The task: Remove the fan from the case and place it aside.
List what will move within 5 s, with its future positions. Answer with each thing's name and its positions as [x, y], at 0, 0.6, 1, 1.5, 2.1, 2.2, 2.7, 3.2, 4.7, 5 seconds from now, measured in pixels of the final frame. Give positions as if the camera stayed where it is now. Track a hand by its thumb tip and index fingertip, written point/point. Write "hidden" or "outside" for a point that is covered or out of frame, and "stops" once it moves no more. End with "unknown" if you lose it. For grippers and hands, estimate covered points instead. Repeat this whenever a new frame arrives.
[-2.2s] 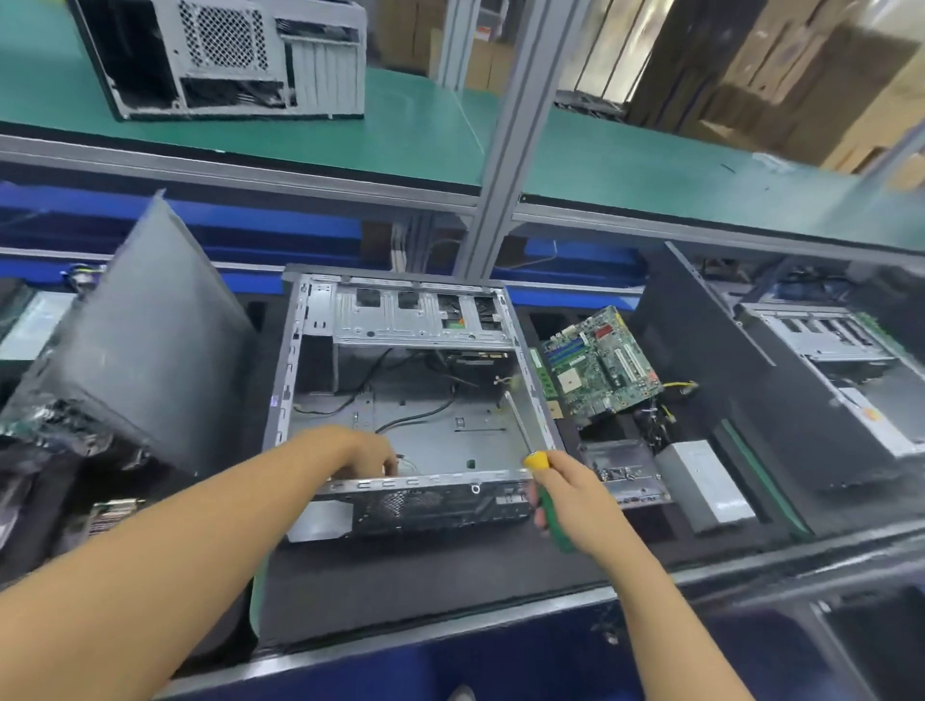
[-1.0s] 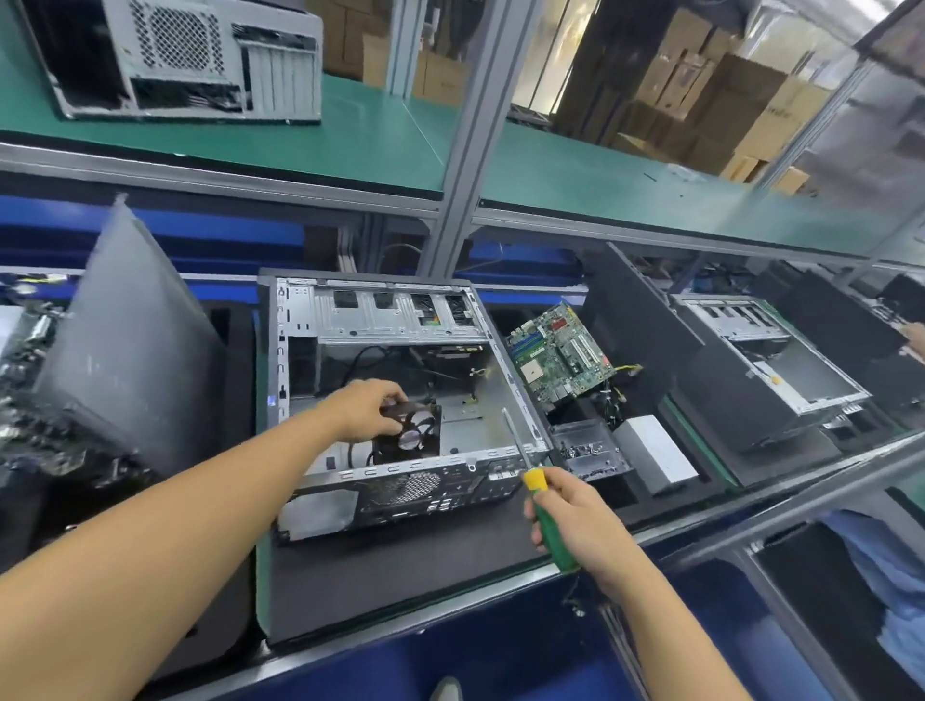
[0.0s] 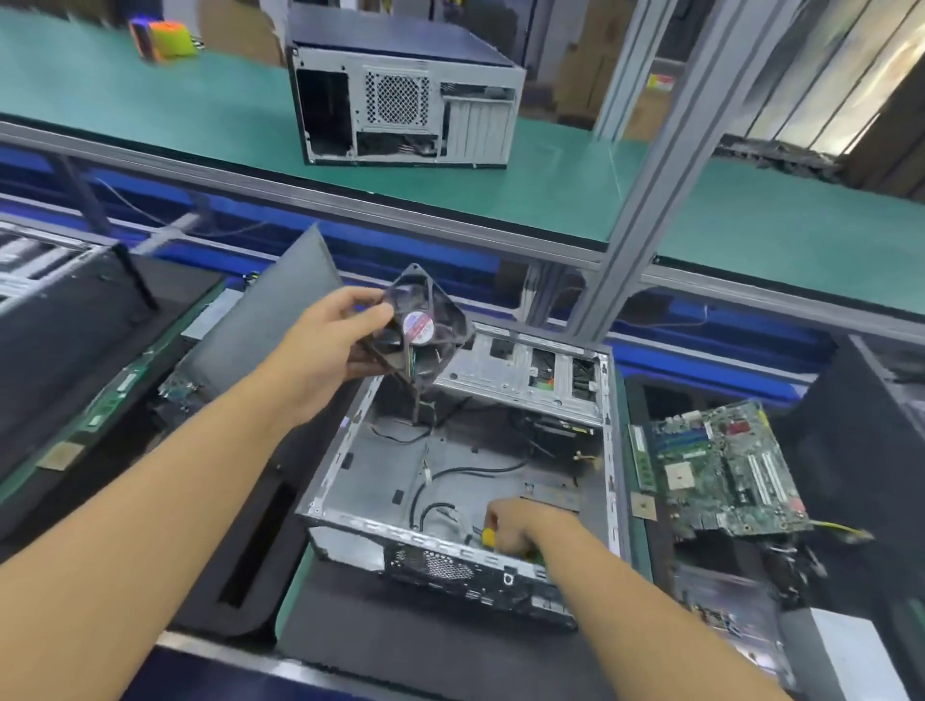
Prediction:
green and yellow screwdriver: [491, 538] [506, 558] stops
black cooling fan: [418, 328] [612, 403] [752, 531] [808, 544] [721, 493] [716, 490] [715, 498] [709, 492] [715, 505] [686, 516]
green motherboard: [726, 470] [726, 470] [726, 470] [726, 470] [722, 468] [717, 469] [712, 462] [704, 422] [718, 444] [718, 444]
left hand: [389, 311]/[395, 308] [585, 400]/[588, 388] [721, 506]/[733, 476] [783, 566]/[832, 528] [713, 492]/[684, 497] [706, 491]/[686, 500] [714, 500]/[683, 507] [702, 496]/[699, 495] [706, 510]/[696, 489] [710, 466]/[707, 465]
right hand: [503, 546]/[493, 532] [636, 442]/[617, 435] [776, 567]/[770, 542] [836, 525]/[804, 539] [802, 453]/[817, 468] [780, 450]/[803, 466] [757, 427]/[765, 440] [744, 388]/[767, 390] [728, 514]/[726, 499] [698, 524]/[697, 511]

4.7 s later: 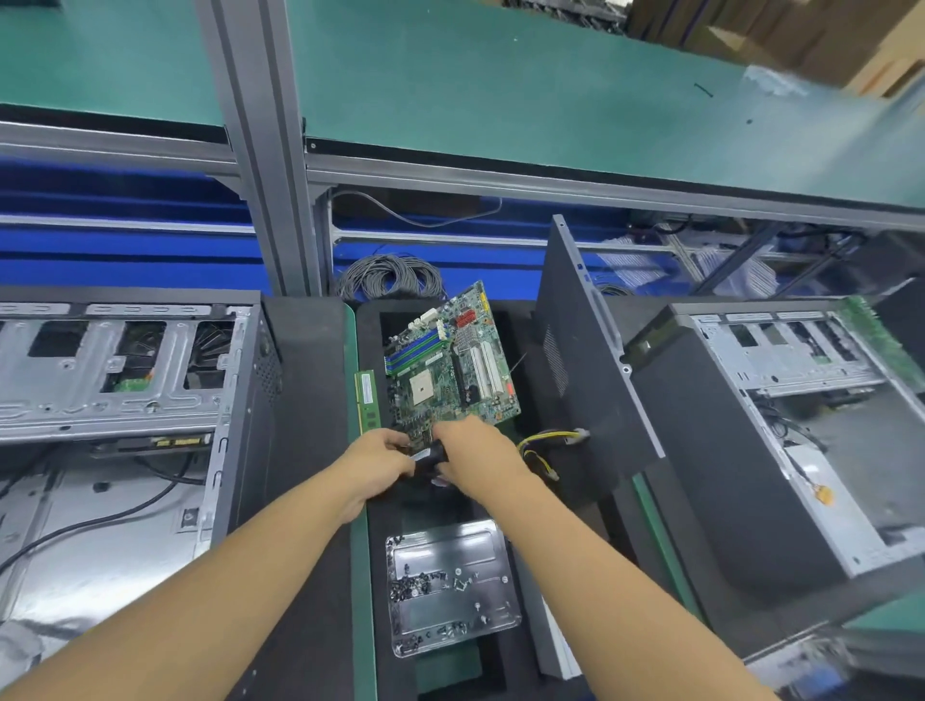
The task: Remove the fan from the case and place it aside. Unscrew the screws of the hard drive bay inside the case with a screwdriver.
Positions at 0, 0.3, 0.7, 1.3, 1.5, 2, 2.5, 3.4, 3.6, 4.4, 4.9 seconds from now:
green and yellow screwdriver: [124, 651] [124, 651] [124, 651] [124, 651] [124, 651] [124, 651] [124, 651] [113, 643] [123, 634] [43, 654] [19, 624]
black cooling fan: [428, 458] [412, 472] [426, 460] [441, 481] stops
left hand: [414, 470]/[413, 441] [403, 423]/[405, 419] [354, 456]/[375, 451] [318, 462]/[348, 460] [294, 470]/[330, 469] [116, 529]/[152, 523] outside outside outside outside outside
right hand: [443, 462]/[444, 443] [423, 478]/[428, 459] [430, 497]/[426, 476] [363, 504]/[353, 506] [332, 516]/[329, 516] [372, 481]/[367, 469] [229, 459]/[251, 464] [157, 648]/[188, 627] [157, 639]/[190, 610] [34, 621]/[76, 634] [1, 557]/[50, 575]

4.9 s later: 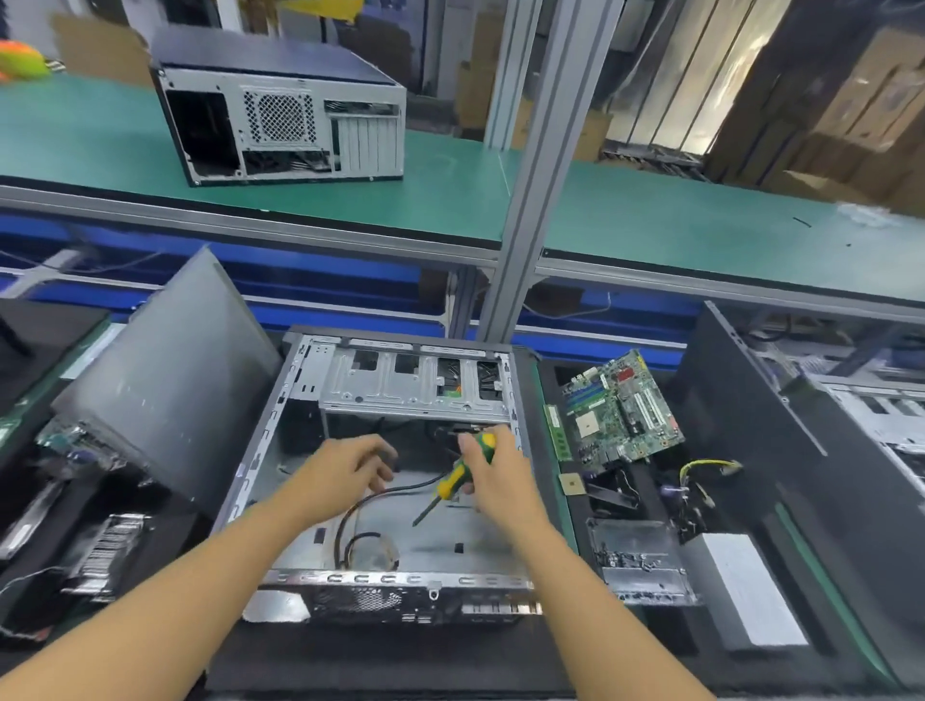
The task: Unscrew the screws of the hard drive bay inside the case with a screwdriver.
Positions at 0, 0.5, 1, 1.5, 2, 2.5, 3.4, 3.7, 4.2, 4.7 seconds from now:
green and yellow screwdriver: [460, 474] [475, 329] [475, 338] [467, 335] [454, 326] [455, 328] [449, 322] [452, 328] stops
left hand: [373, 463]/[395, 467] [421, 366]/[433, 355] [438, 371]/[447, 370] [438, 373]/[445, 373] [444, 342]/[455, 323] [460, 349]/[460, 324] [453, 337]/[454, 323] [451, 338]/[456, 319] [446, 341]/[452, 322] [450, 346]/[459, 325]
right hand: [463, 433]/[475, 451] [467, 302]/[487, 296] [459, 311]/[479, 300] [450, 310]/[469, 294] [430, 311]/[444, 291] [431, 272]/[469, 292] [436, 287]/[451, 291] [440, 299]/[433, 301] [441, 297]/[431, 300] [445, 288]/[450, 292]

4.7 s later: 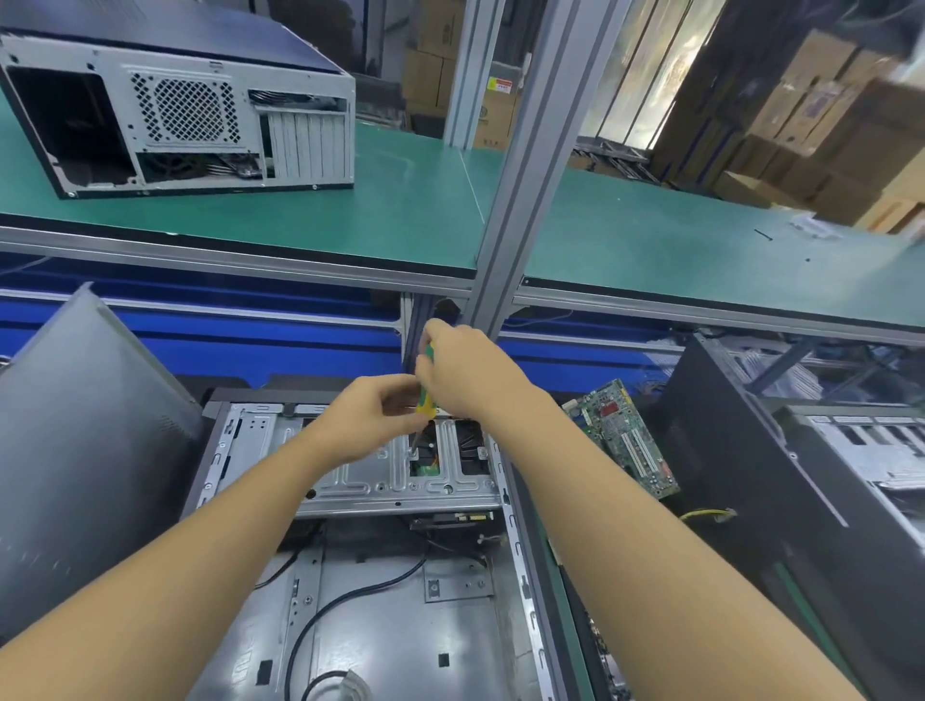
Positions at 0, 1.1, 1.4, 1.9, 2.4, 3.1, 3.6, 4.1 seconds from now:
green and yellow screwdriver: [426, 393] [423, 384] [425, 401] [428, 403] [425, 406] [481, 389] [719, 471] [763, 508]
left hand: [428, 421]/[438, 391] [433, 414]/[441, 390] [451, 425]/[435, 400] [446, 423]/[441, 402] [415, 450]/[414, 441] [446, 445]/[438, 449] [635, 611]/[631, 610] [634, 591]/[640, 598]
right hand: [422, 353]/[428, 356] [410, 370]/[430, 371] [400, 356]/[443, 343] [405, 351]/[448, 341] [406, 351]/[419, 353] [484, 362]/[478, 346] [720, 451]/[724, 439] [761, 484]/[763, 460]

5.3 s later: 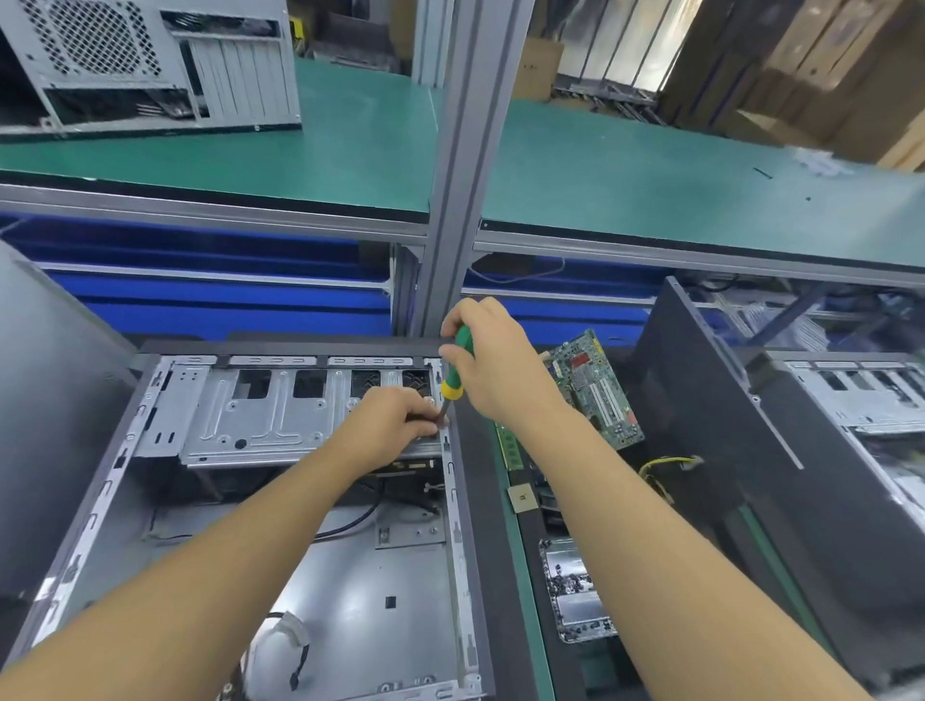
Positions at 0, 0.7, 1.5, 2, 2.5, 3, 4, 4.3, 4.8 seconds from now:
green and yellow screwdriver: [457, 374] [449, 376] [447, 376] [439, 356] [444, 369] [442, 369] [441, 378] [439, 369] [438, 354]
left hand: [433, 425]/[443, 422] [425, 421]/[441, 419] [440, 405]/[458, 384] [459, 394]/[438, 374] [444, 397]/[456, 373] [444, 394]/[454, 364] [469, 399]/[447, 380] [445, 382]/[454, 365] [461, 385]/[459, 369]
right hand: [444, 346]/[447, 338] [414, 352]/[448, 333] [432, 355]/[437, 350] [395, 359]/[429, 322] [446, 363]/[429, 359] [446, 358]/[428, 347] [404, 324]/[453, 330] [437, 344]/[429, 338] [422, 329]/[452, 332]

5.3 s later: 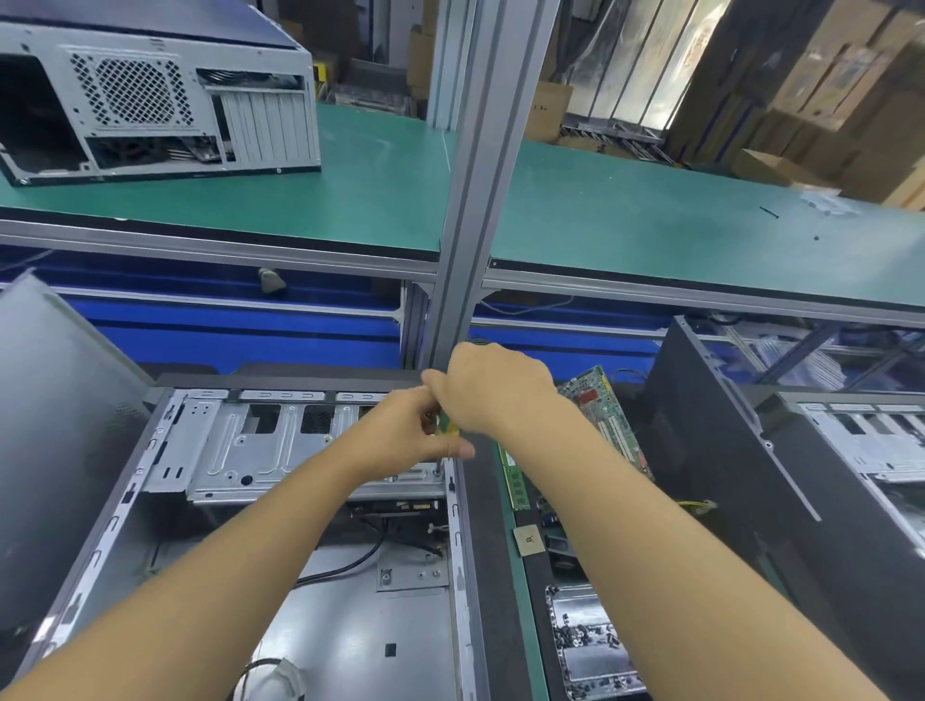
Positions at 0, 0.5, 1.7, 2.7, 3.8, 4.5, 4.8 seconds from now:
green and yellow screwdriver: [445, 422] [448, 421] [453, 429] [588, 424] [533, 377] [369, 397] [369, 398]
left hand: [476, 446]/[466, 428] [464, 434]/[469, 415] [447, 464]/[445, 435] [555, 554]/[562, 553] [463, 436]/[480, 414] [366, 448]/[372, 440] [367, 448]/[373, 440]
right hand: [432, 366]/[464, 374] [436, 352]/[473, 357] [450, 383]/[456, 366] [591, 390]/[593, 383] [538, 333]/[557, 337] [352, 368]/[371, 354] [348, 371]/[369, 357]

